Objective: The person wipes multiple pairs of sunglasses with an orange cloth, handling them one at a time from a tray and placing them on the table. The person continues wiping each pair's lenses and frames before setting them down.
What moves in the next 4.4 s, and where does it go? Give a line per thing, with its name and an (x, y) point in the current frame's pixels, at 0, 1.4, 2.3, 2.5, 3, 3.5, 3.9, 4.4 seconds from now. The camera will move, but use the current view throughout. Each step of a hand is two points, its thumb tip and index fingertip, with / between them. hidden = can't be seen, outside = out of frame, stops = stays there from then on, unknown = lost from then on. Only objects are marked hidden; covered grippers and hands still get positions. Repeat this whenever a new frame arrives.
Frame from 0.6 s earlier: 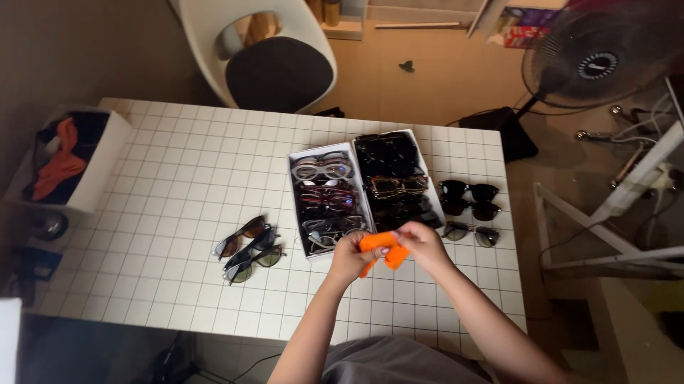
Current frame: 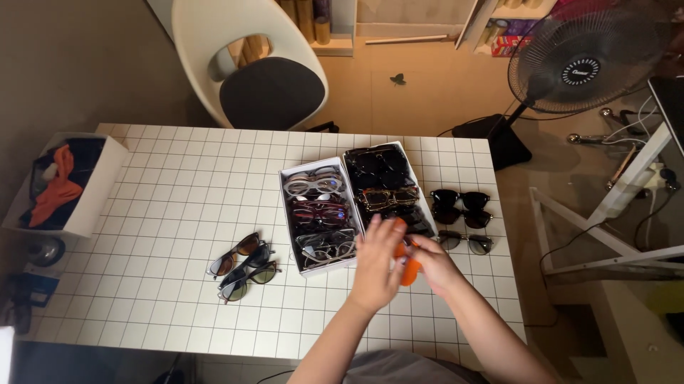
orange cloth: (406, 261) (424, 223) (425, 206) (422, 204) (431, 218) (421, 215) (427, 240) (448, 234)
dark metal-framed sunglasses: (377, 167) (377, 167) (378, 171) (378, 172) (386, 186) (394, 213) (394, 217) (404, 210)
left hand: (399, 257)/(393, 223) (369, 238)/(368, 234) (375, 186)/(355, 161) (369, 187)/(354, 160) (375, 201)/(360, 174) (386, 233)/(374, 207) (384, 231)/(368, 211) (396, 231)/(386, 208)
right hand: (409, 244)/(401, 239) (448, 197)/(438, 200) (390, 180)/(403, 156) (391, 182)/(402, 159) (398, 195)/(410, 169) (406, 223)/(418, 198) (406, 229)/(419, 206) (426, 224)/(427, 198)

